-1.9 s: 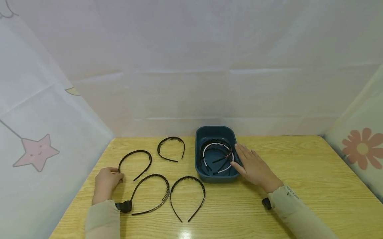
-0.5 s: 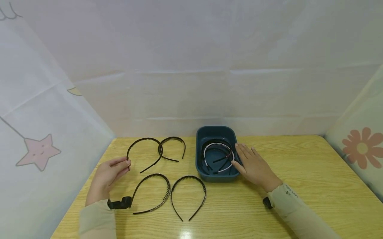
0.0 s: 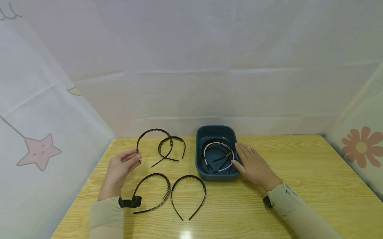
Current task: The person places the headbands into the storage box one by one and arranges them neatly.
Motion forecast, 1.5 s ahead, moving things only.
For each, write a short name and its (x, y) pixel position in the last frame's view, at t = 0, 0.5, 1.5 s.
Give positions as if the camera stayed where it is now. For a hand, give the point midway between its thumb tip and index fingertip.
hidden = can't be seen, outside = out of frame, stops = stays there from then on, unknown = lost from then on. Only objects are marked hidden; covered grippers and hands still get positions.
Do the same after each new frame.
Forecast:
black toothed headband: (155, 145) (168, 144) (195, 146)
left hand: (133, 153) (148, 152) (176, 155)

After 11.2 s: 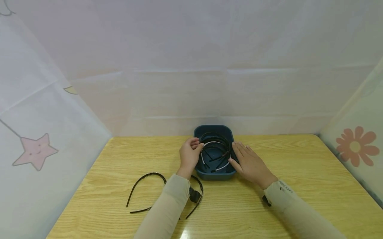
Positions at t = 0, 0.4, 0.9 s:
left hand: (197, 141) (195, 141) (183, 144)

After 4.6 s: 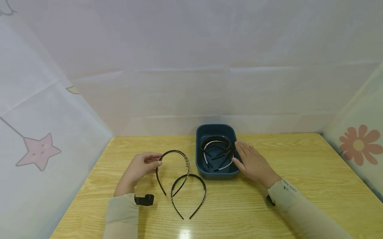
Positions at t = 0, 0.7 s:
black toothed headband: (173, 171) (184, 159)
left hand: (157, 159) (164, 152)

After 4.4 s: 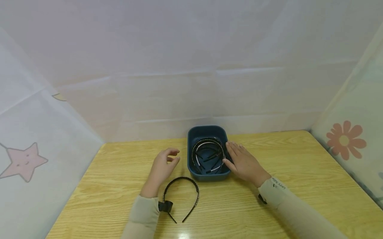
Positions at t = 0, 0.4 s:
left hand: (175, 154) (171, 167)

